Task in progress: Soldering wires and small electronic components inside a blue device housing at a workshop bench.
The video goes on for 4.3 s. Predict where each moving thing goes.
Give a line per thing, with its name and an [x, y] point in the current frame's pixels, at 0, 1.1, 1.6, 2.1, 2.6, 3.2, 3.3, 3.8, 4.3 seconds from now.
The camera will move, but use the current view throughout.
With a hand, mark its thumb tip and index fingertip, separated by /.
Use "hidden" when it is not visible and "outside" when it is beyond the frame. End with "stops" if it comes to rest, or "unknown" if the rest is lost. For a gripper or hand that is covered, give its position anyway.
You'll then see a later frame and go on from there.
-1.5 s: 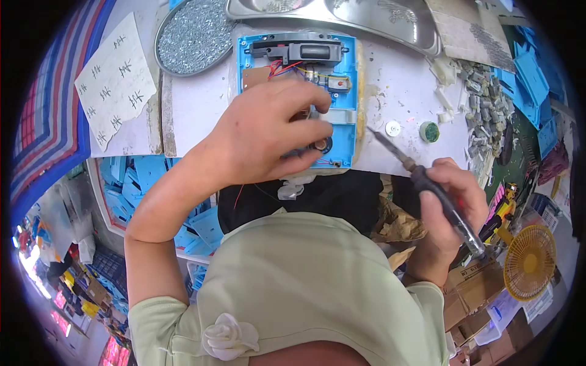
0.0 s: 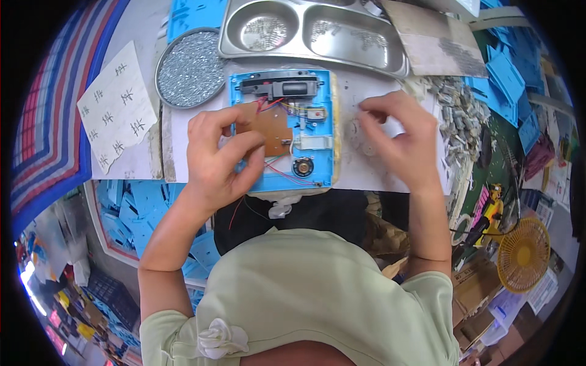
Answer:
blue plastic back cover: hidden hidden hidden hidden hidden [528, 84] [545, 88] [299, 99] [292, 126]
left hand: [255, 150]/[260, 138] [300, 134]/[309, 121] [275, 117]/[269, 106] [277, 126]/[283, 108] [294, 137]/[300, 107] [294, 139]/[302, 107] [288, 135]/[293, 99] [254, 114]/[243, 67] [268, 153]/[250, 102]
right hand: [370, 112]/[374, 106] [337, 119]/[344, 116] [323, 128]/[338, 115] [321, 110]/[332, 104] [488, 84]/[493, 79] [538, 91]/[543, 99] [551, 110]/[553, 113] [351, 133]/[373, 86] [336, 154]/[339, 125]

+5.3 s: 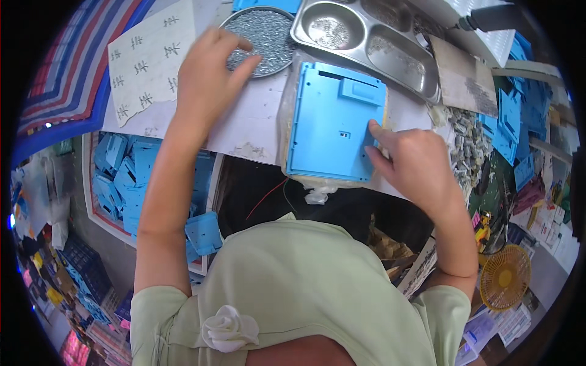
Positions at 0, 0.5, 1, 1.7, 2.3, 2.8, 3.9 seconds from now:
left hand: [255, 61]/[252, 49] [252, 58]/[247, 55] [244, 39]/[239, 37] [243, 62]/[241, 56] [222, 67]/[220, 61] [219, 69]/[216, 63] [299, 88]/[303, 80]
right hand: [373, 150]/[374, 130] [270, 47]/[274, 44] [352, 50]/[352, 45] [389, 82]/[390, 78] [386, 76]/[386, 72] [388, 86]/[385, 79] [385, 137]/[388, 128]

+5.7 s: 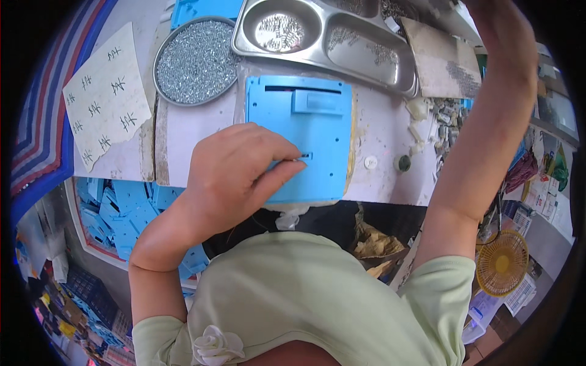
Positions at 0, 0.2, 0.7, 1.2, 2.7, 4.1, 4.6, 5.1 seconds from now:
gray electric screwdriver: hidden [508, 62] [478, 88] [504, 103] [485, 231] [487, 159] [464, 246] [439, 275]
left hand: [288, 163]/[294, 155] [309, 154]/[313, 145] [295, 91]/[294, 82] [332, 84]/[331, 79] [312, 179]/[315, 180] [165, 37]/[157, 38] [300, 171]/[294, 170] [299, 171]/[298, 166]

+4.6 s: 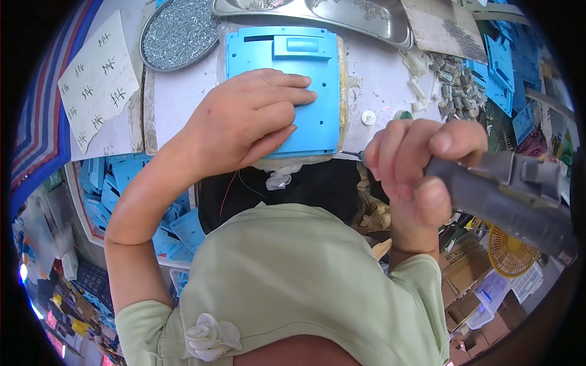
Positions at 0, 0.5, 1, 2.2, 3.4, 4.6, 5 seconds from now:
gray electric screwdriver: [481, 194] [445, 235] [496, 147] outside outside [244, 109] [244, 110]
left hand: [285, 121]/[277, 118] [285, 122]/[283, 117] [288, 127]/[280, 122] [271, 106]/[271, 96] [191, 90]/[188, 89] [187, 40]/[180, 32] [216, 115]/[211, 110]
right hand: [419, 195]/[441, 124] [343, 194]/[373, 177] [364, 117]/[391, 101] unknown

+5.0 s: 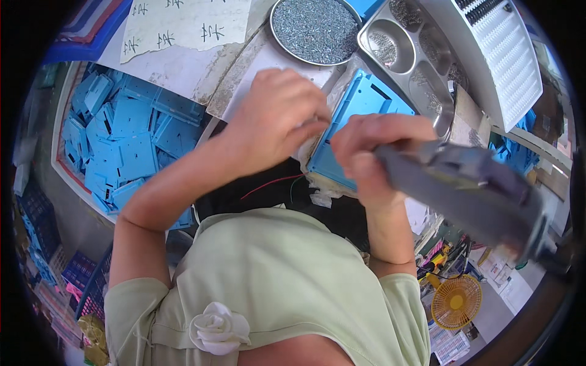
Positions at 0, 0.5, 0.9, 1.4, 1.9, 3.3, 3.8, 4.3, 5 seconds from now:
blue device housing with circuit board and speaker: hidden hidden hidden hidden hidden [362, 140] [376, 155] [68, 151] hidden
blue plastic back cover: [362, 119] [362, 119] [362, 119] [362, 119] [362, 119] [354, 132] [375, 144] [67, 149] hidden
gray electric screwdriver: [458, 190] [468, 231] [455, 267] [445, 279] [438, 285] [490, 230] [510, 245] [522, 193] [528, 184]
left hand: [316, 123]/[319, 119] [315, 159]/[322, 151] [315, 171]/[320, 163] [312, 173]/[315, 167] [316, 179]/[312, 175] [354, 154]/[375, 147] [380, 130]/[392, 107] [71, 156]/[64, 166] unknown
right hand: [363, 164]/[381, 131] [419, 245]/[444, 174] [400, 270]/[436, 209] [424, 272]/[447, 226] [414, 289]/[445, 223] [461, 195]/[471, 189] [504, 227]/[518, 214] [504, 172]/[511, 146] [499, 166]/[500, 155]

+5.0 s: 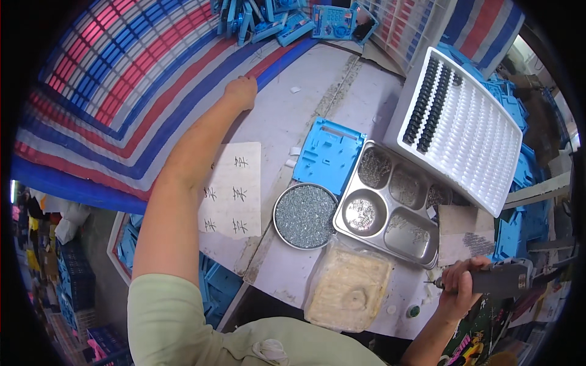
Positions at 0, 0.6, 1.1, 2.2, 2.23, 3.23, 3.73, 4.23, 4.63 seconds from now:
gray electric screwdriver: [493, 279] [495, 295] [498, 302] [488, 291] [489, 290] [505, 203] stops
blue device housing with circuit board and loose wires: [333, 22] [333, 22] [333, 22] [333, 22] [342, 61] [348, 308] [349, 292] stops
striped tarp-lined crate: [137, 91] [156, 153] [194, 143] [131, 146] stops
left hand: [248, 102]/[248, 83] [140, 164]/[110, 157] [116, 179]/[111, 173] [330, 110]/[326, 89] [340, 101]/[336, 84] [286, 293]/[300, 296] [316, 269]/[328, 269] [329, 296]/[340, 294] [332, 296]/[342, 296]
right hand: [466, 274]/[474, 258] [476, 283]/[482, 265] [479, 293]/[483, 272] [456, 288]/[465, 262] [457, 289]/[466, 264] [408, 268]/[364, 267] [377, 288]/[383, 276] [369, 286]/[370, 281] [370, 281]/[376, 280]

